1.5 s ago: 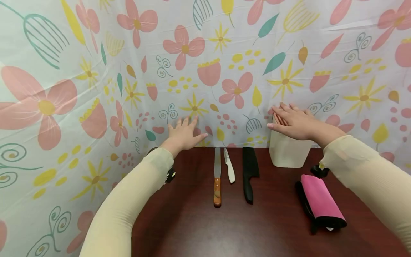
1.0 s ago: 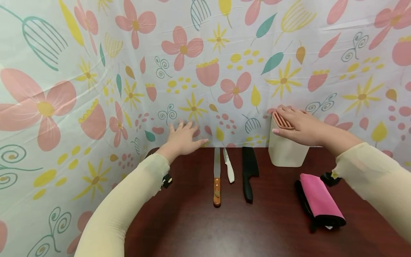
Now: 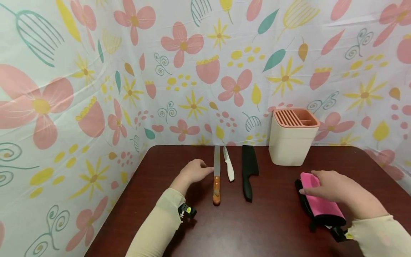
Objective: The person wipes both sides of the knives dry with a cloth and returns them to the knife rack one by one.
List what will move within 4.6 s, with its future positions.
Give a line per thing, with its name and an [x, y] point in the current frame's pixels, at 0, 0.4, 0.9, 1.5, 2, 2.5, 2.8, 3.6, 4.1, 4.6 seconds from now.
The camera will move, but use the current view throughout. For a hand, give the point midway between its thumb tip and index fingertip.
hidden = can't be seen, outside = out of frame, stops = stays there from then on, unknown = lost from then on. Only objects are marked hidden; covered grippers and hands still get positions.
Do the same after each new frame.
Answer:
knife with wooden handle: [217, 176] [217, 176] [218, 176] [218, 175] [219, 176] [219, 174] [218, 174] [219, 172] [220, 171] [217, 167]
pink cloth with black trim: [320, 201] [318, 201] [318, 201] [317, 201] [318, 200] [318, 199] [316, 197] [317, 195] [317, 193] [320, 188]
left hand: [217, 167] [222, 182] [225, 186] [225, 184] [226, 185] [228, 183] [228, 181] [228, 178] [229, 177] [226, 173]
right hand: [313, 182] [314, 200] [318, 205] [318, 203] [320, 200] [322, 195] [319, 191] [321, 187] [323, 185] [321, 178]

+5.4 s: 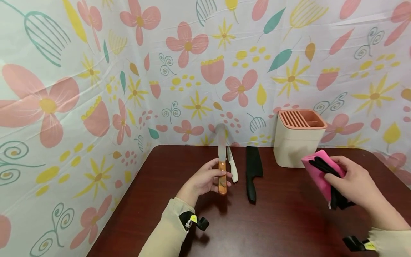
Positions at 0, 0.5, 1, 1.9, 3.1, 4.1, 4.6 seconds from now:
knife with wooden handle: [222, 161] [223, 158] [225, 159] [231, 161] stops
pink cloth with black trim: [326, 177] [317, 165] [289, 124] [233, 115] [228, 122] [228, 130] [229, 135]
left hand: [233, 166] [234, 164] [237, 166] [242, 166] stops
right hand: [331, 167] [327, 153] [297, 117] [242, 115] [235, 123] [236, 131] [238, 134]

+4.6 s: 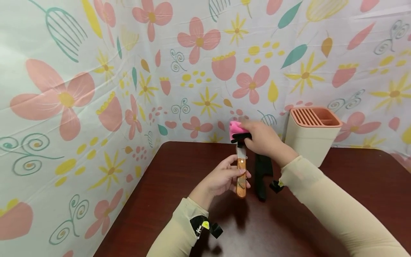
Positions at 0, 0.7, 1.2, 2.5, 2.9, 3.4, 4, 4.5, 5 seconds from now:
pink cloth with black trim: [240, 133] [241, 143] [241, 148] [240, 158] [242, 158] [245, 160] [249, 162] [265, 155] [265, 132]
left hand: [253, 163] [254, 166] [256, 165] [255, 169] [257, 171] [258, 171] [259, 171] stops
right hand: [249, 132] [251, 143] [252, 149] [250, 159] [252, 160] [255, 161] [258, 162] [272, 150] [274, 128]

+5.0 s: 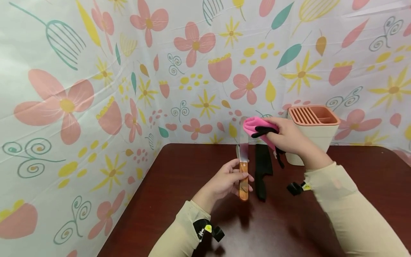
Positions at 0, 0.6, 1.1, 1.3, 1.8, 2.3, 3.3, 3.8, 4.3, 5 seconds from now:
pink cloth with black trim: [261, 131] [244, 113] [236, 118] [235, 120] [235, 126] [235, 130] [234, 136] [233, 139] [233, 143] [234, 149]
right hand: [270, 127] [253, 110] [244, 117] [243, 119] [242, 123] [242, 128] [242, 134] [240, 137] [240, 141] [243, 148]

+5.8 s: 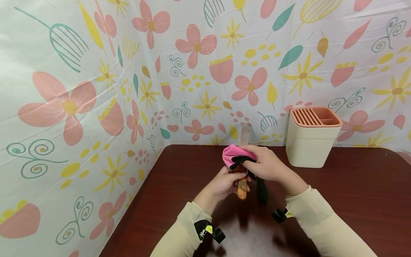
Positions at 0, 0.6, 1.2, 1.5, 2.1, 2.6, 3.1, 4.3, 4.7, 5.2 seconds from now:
knife with wooden handle: [244, 162] [245, 163] [251, 168] [253, 171] [253, 171] [250, 167] [247, 166] [244, 163] [241, 162] [235, 156]
pink cloth with black trim: [238, 156] [246, 159] [267, 135] [267, 135] [261, 141] [254, 146] [250, 150] [248, 157] [249, 158] [236, 158]
left hand: [256, 171] [257, 173] [262, 175] [262, 177] [262, 177] [260, 175] [258, 173] [252, 166] [250, 164] [245, 161]
right hand: [245, 155] [256, 158] [279, 132] [277, 134] [269, 139] [262, 144] [261, 150] [257, 156] [258, 154] [249, 160]

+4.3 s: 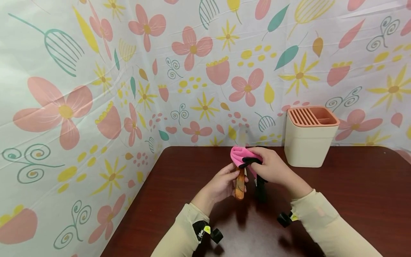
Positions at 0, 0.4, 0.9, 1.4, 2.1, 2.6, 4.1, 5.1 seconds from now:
knife with wooden handle: [241, 164] [238, 162] [233, 156] [232, 155] [228, 156] [230, 159] [234, 157] [231, 160]
pink cloth with black trim: [245, 158] [246, 159] [233, 159] [232, 161] [231, 174] [231, 181] [233, 170] [230, 181]
left hand: [250, 167] [247, 165] [242, 162] [241, 161] [237, 160] [237, 163] [244, 165] [239, 163]
right hand: [254, 157] [255, 155] [246, 160] [246, 164] [246, 174] [246, 179] [247, 164] [245, 178]

